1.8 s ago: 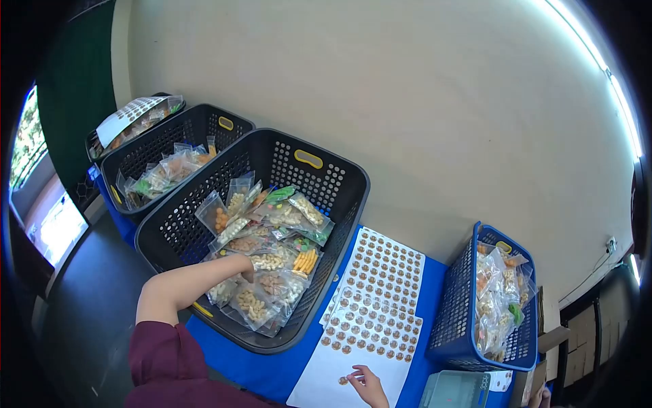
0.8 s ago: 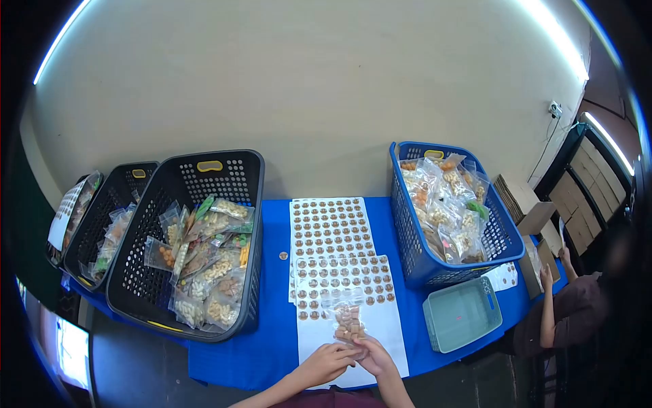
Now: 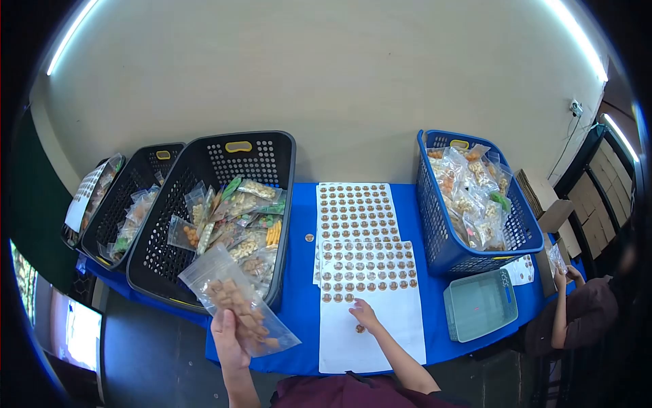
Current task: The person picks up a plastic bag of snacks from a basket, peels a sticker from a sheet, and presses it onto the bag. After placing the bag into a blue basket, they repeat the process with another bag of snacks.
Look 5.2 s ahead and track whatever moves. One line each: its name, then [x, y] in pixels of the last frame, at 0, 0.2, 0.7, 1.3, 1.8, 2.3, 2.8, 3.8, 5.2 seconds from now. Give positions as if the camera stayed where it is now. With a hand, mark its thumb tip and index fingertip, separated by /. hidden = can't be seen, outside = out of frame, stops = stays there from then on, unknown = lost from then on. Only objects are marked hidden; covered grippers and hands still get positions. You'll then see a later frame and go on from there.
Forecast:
clear bag of brown square snacks: [238, 303] [226, 307] [226, 310] [227, 317] [294, 321] [320, 316] [390, 302] [440, 301] [437, 305]
round brown sticker: [349, 298] [349, 298] [349, 298] [355, 300] [356, 302] [372, 288] [414, 308] [453, 303] [446, 309]
left hand: [226, 312]/[238, 301] [210, 314]/[222, 301] [210, 316]/[223, 304] [213, 322]/[225, 311] [281, 325]/[296, 319] [320, 315]/[326, 307] [380, 301]/[391, 304] [440, 306]/[439, 301] [439, 307]/[433, 299]
right hand: [348, 309]/[355, 299] [347, 310]/[353, 294] [352, 304]/[352, 299] [359, 300]/[357, 299] [359, 302]/[359, 301] [380, 290]/[378, 289] [419, 307]/[421, 296] [450, 307]/[460, 291] [443, 306]/[432, 305]

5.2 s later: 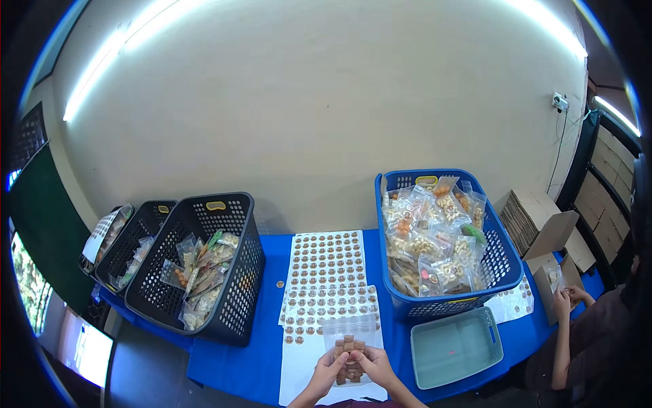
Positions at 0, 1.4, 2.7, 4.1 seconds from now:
clear bag of brown square snacks: [349, 351] [360, 349] [354, 347] [304, 359]
left hand: [346, 353]/[348, 344] [352, 356]/[355, 356] [350, 352]/[353, 346] [306, 343]/[305, 346]
right hand: [354, 353]/[348, 351] [364, 351]/[355, 351] [359, 353]/[352, 348] [332, 368]/[339, 370]

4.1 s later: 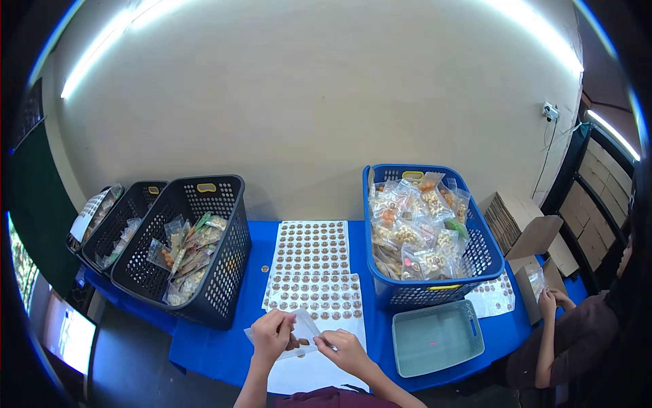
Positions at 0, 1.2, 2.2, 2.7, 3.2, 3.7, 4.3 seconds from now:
clear bag of brown square snacks: [288, 336] [334, 354] [351, 307] [337, 315] [430, 258] stops
large black basket with yellow handles: [184, 250] [184, 250] [184, 250] [184, 250] [181, 248] [190, 255] [201, 262]
left hand: [291, 317]/[290, 320] [334, 337]/[333, 338] [314, 309]/[308, 292] [318, 321]/[327, 314] [215, 269]/[203, 266] [223, 287]/[218, 291] [207, 256]/[207, 253]
right hand: [317, 343]/[324, 346] [341, 338]/[347, 337] [351, 333]/[352, 324] [349, 340]/[345, 333] [414, 285]/[406, 283] [373, 312]/[367, 310] [376, 328]/[372, 324]

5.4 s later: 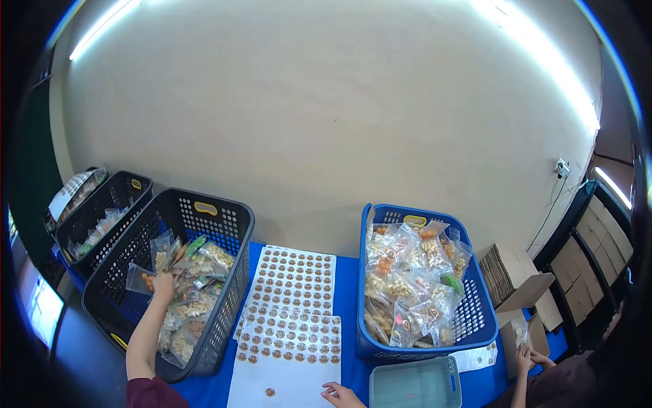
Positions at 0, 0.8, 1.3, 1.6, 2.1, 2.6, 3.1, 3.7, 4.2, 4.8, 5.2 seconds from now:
clear bag of brown square snacks: hidden [338, 390] [301, 388] [139, 322] [152, 323] [155, 321] stops
left hand: [172, 283]/[171, 281] outside [300, 398]/[302, 397] [140, 333]/[145, 323] [155, 335]/[155, 328] [155, 330]/[158, 324] [153, 326]/[157, 320] [154, 325]/[157, 319] [155, 327]/[160, 323] stops
right hand: [323, 394]/[325, 386] [335, 391]/[327, 386] [326, 399]/[323, 381] [314, 380]/[310, 376] [258, 386]/[256, 366] [261, 376]/[258, 356] [262, 376]/[252, 355] stops

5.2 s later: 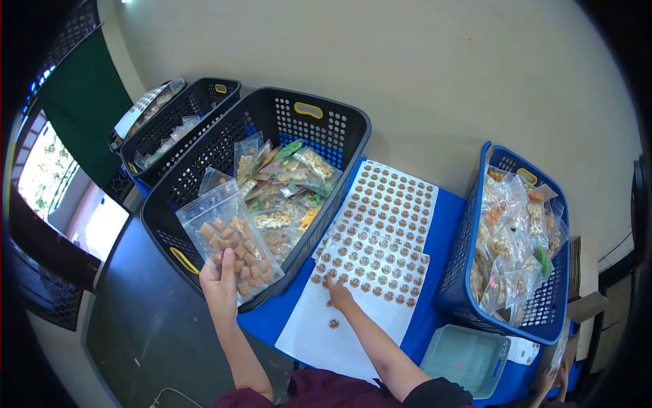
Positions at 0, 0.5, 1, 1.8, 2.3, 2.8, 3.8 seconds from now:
clear bag of brown square snacks: [230, 244] [231, 245] [236, 246] [401, 327] [417, 338] [425, 347] [434, 356]
round brown sticker: [327, 284] [331, 286] [387, 339] [457, 339] [458, 353] [444, 367] [431, 368]
left hand: [228, 251]/[235, 245] [228, 251]/[236, 245] [232, 253]/[237, 245] [396, 337]/[399, 333] [415, 346]/[417, 341] [419, 352]/[424, 350] [429, 366]/[433, 358]
right hand: [329, 306]/[328, 278] [329, 304]/[332, 288] [388, 339]/[392, 335] [453, 346]/[461, 335] [463, 359]/[467, 354] [450, 368]/[454, 360] [440, 370]/[452, 359]

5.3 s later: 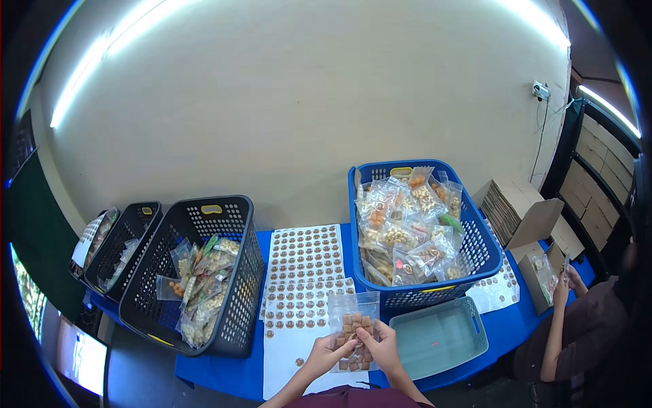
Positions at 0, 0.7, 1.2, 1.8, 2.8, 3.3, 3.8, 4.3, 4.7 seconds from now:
clear bag of brown square snacks: [354, 333] [346, 331] [358, 330] [373, 324] [360, 336] [323, 331] [326, 327] [334, 328] [342, 325]
round brown sticker: [356, 339] [346, 338] [358, 336] [368, 333] [360, 346] [324, 338] [327, 334] [334, 335] [342, 331]
left hand: [354, 344]/[355, 338] [341, 337]/[346, 335] [353, 336]/[357, 331] [365, 341]/[368, 339] [360, 350]/[363, 356] [318, 341]/[324, 339] [320, 335]/[329, 341] [333, 343]/[337, 342] [332, 334]/[341, 338]
right hand: [360, 330]/[357, 326] [349, 331]/[346, 324] [359, 327]/[358, 320] [368, 322]/[368, 315] [368, 346]/[368, 331] [327, 336]/[323, 334] [329, 335]/[326, 330] [338, 332]/[335, 329] [346, 328]/[342, 326]

